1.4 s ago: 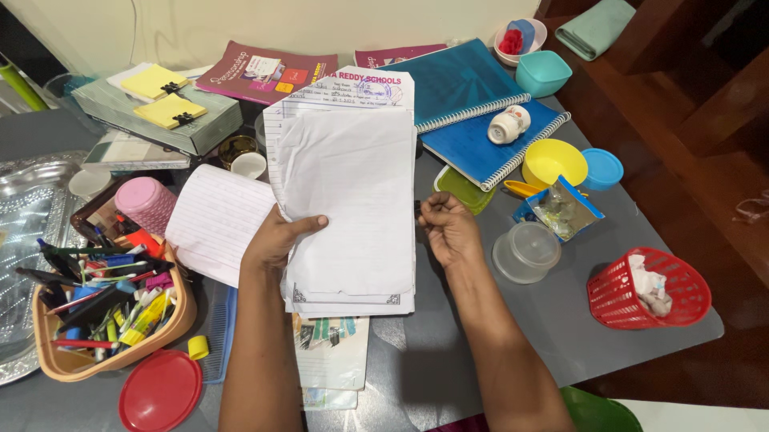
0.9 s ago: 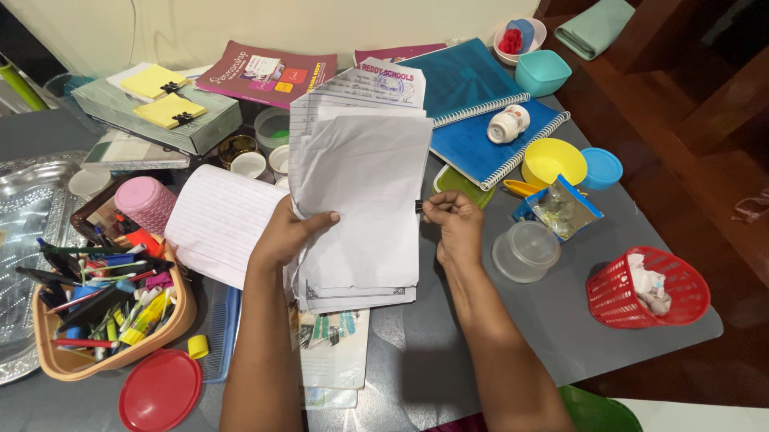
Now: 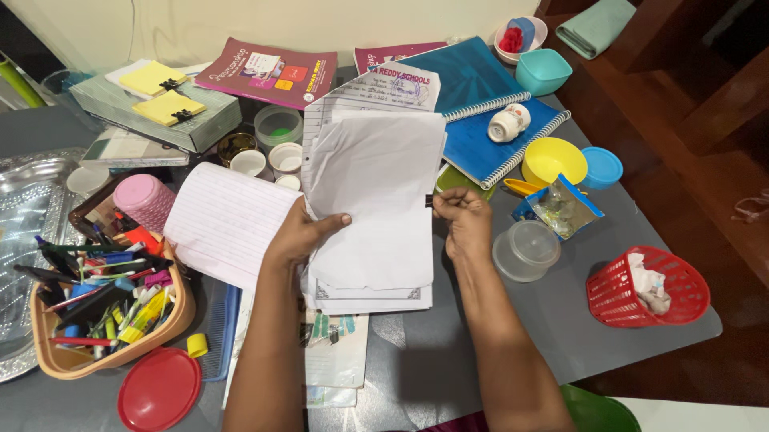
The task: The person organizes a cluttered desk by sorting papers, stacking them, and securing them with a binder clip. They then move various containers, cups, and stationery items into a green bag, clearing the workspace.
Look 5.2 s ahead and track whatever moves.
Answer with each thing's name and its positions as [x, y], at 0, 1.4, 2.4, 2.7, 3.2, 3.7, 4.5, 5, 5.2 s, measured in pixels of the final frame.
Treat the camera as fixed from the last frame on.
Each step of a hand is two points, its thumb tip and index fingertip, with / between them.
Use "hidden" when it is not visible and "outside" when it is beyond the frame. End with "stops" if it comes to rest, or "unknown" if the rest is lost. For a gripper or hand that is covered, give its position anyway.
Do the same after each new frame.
stack of white school papers: [370, 194] [341, 213] outside stops
black binder clip: [429, 200] [401, 203] outside outside outside hidden hidden hidden hidden
bundle of lined paper: [226, 223] [226, 223] [269, 239] [257, 203] [131, 219] outside outside stops
white-handled hand mirror: hidden hidden hidden hidden hidden [215, 228] [215, 228] [211, 221] [207, 210]
left hand: [347, 221]/[344, 201] [303, 225]/[281, 195] outside [148, 288]/[140, 253] [92, 281]/outside outside [42, 274]/[24, 261] [240, 247]/[241, 242] [234, 240]/[235, 235]
right hand: [436, 199]/[444, 194] [402, 192]/[391, 177] [277, 222]/[293, 191] [277, 193]/[280, 169] [219, 217]/[219, 197] [307, 227]/[310, 224] [286, 255]/[283, 241] [276, 275]/[273, 253] [280, 265]/[279, 250]

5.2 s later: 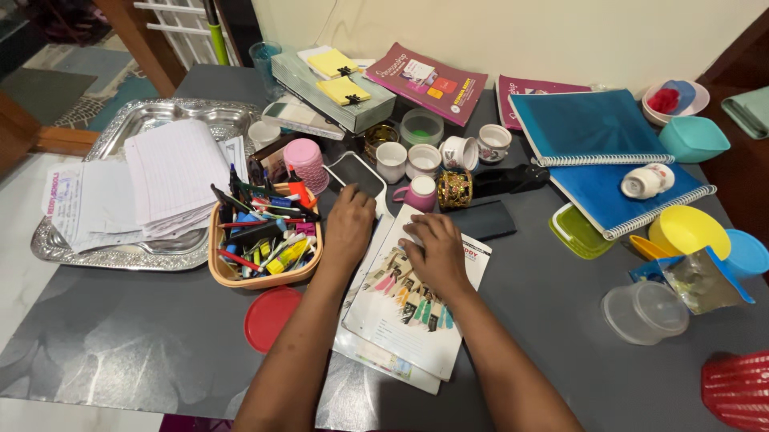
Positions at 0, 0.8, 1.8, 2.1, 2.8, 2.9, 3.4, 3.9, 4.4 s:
white-handled hand mirror: [358, 178] [424, 129] [748, 261] outside hidden hidden hidden hidden hidden
left hand: [368, 209]/[369, 206] [410, 184]/[415, 176] [677, 332]/[689, 296] outside outside outside [618, 302]/[625, 286] [591, 305]/[629, 273] [631, 301]/[640, 292]
right hand: [403, 243]/[406, 229] [476, 206]/[456, 207] [704, 335]/[709, 314] outside outside outside [694, 413]/[718, 409] [619, 317]/[694, 310] [615, 324]/[689, 307]

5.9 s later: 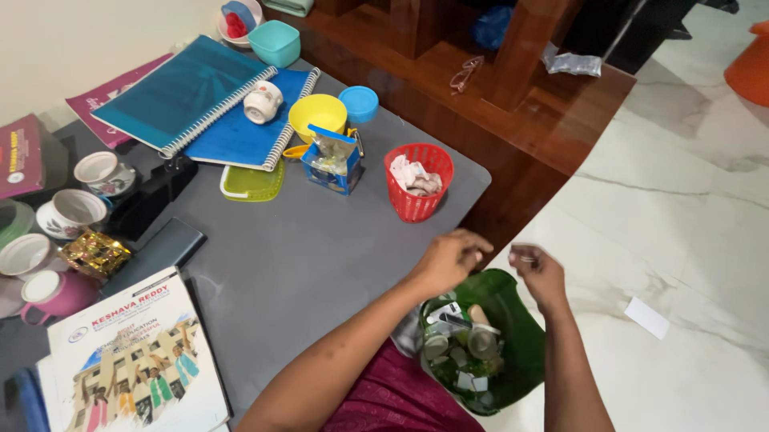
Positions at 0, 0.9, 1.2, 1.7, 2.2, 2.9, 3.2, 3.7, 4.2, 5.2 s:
blue and clear packet: [332, 161] [332, 161] [304, 174] [211, 235] [208, 242] stops
yellow peeler: [296, 151] [296, 151] [296, 151] [296, 151] [301, 144] [319, 161] [330, 179] [440, 164] [521, 297] hidden
green square lidded container: [252, 181] [252, 181] [252, 181] [252, 181] [251, 179] [291, 198] [296, 205] stops
left hand: [471, 257]/[487, 249] [291, 206]/[280, 178] [249, 195]/[227, 175] [248, 191]/[250, 168] [288, 194]/[245, 167] [316, 214]/[291, 203] [323, 202]/[302, 176] [435, 189]/[444, 152] [525, 293]/[524, 291] [298, 210]/[280, 186]
right hand: [513, 256]/[515, 248] [321, 181]/[361, 130] [302, 203]/[340, 148] [259, 247]/[253, 214] [301, 183]/[296, 144] [337, 198]/[327, 182] [340, 202]/[346, 167] [443, 186]/[464, 151] [526, 295]/[517, 289] [342, 226]/[335, 198]

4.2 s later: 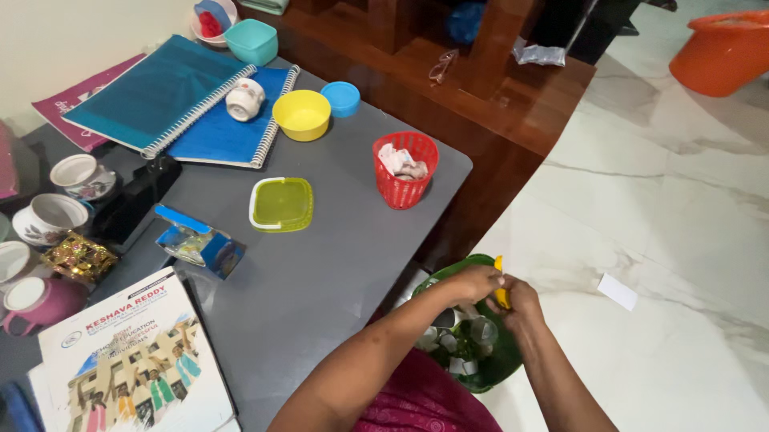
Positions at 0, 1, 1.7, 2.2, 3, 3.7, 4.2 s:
yellow peeler: [500, 283] hidden hidden hidden [456, 335] stops
green square lidded container: [281, 204] [281, 206] [294, 182] [354, 161] [446, 339] stops
red plastic basket with cloth: [404, 170] [404, 170] [404, 170] [404, 170] [404, 170] [396, 170] [413, 136]
left hand: [503, 279]/[503, 277] [278, 211]/[258, 189] [258, 181]/[242, 161] [318, 168]/[308, 127] [473, 279]/[474, 253] [362, 222]/[376, 203] [377, 190]/[380, 158]
right hand: [505, 282]/[495, 277] [323, 224]/[315, 197] [309, 210]/[315, 169] [346, 194]/[378, 148] [520, 262]/[527, 266] [382, 209]/[435, 171] [405, 171]/[442, 152]

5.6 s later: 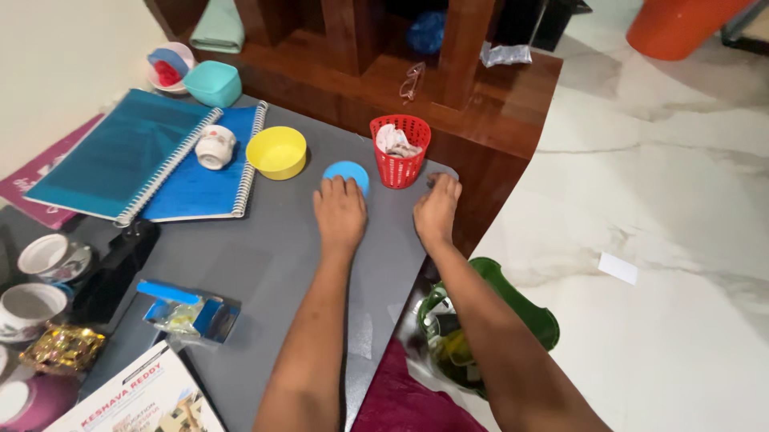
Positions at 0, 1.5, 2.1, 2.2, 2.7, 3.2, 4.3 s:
small round blue container: [346, 178] [507, 273] [453, 360] stops
yellow plastic bowl: [276, 152] [276, 152] [276, 152] [276, 152] [276, 152] [296, 173] [469, 251]
left hand: [360, 188]/[352, 187] [505, 269]/[497, 250] [385, 215]/[391, 203] [349, 216]/[349, 199] [291, 192]/[267, 156] [301, 194]/[284, 186] [449, 268]/[445, 220]
right hand: [430, 193]/[430, 177] [503, 297]/[524, 252] [467, 262]/[476, 247] [433, 256]/[440, 242] [322, 217]/[329, 179] [317, 202]/[313, 169] [475, 284]/[491, 266]

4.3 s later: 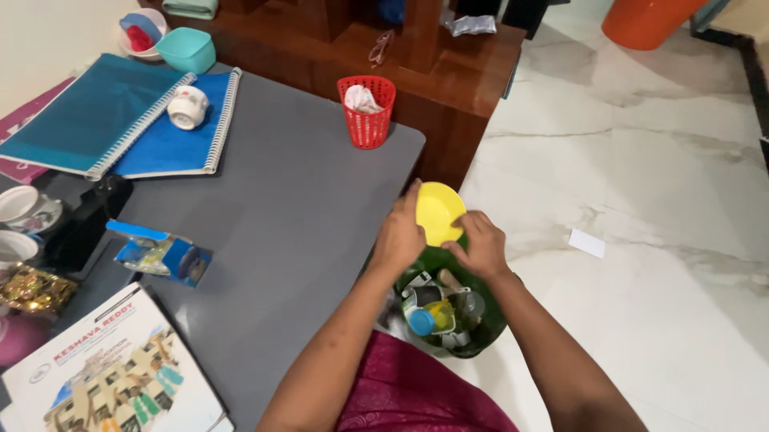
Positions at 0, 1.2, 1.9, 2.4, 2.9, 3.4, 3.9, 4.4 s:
blue and clear packet: [162, 254] [162, 254] [162, 254] [226, 220] [369, 200] [466, 230] [437, 303] [437, 303]
yellow plastic bowl: [437, 214] hidden hidden hidden [438, 313] [438, 313] [438, 313] hidden
left hand: [416, 226]/[413, 181] [275, 217]/[264, 202] [88, 287]/[65, 250] [201, 256]/[181, 215] [344, 225]/[333, 190] [438, 247]/[443, 223] [433, 267]/[434, 246] [343, 210]/[343, 185]
right hand: [441, 242]/[456, 224] [306, 238]/[304, 212] [215, 255]/[205, 233] [232, 254]/[233, 182] [365, 229]/[380, 174] [458, 256]/[487, 201] [457, 252]/[486, 205] [368, 216]/[375, 185]

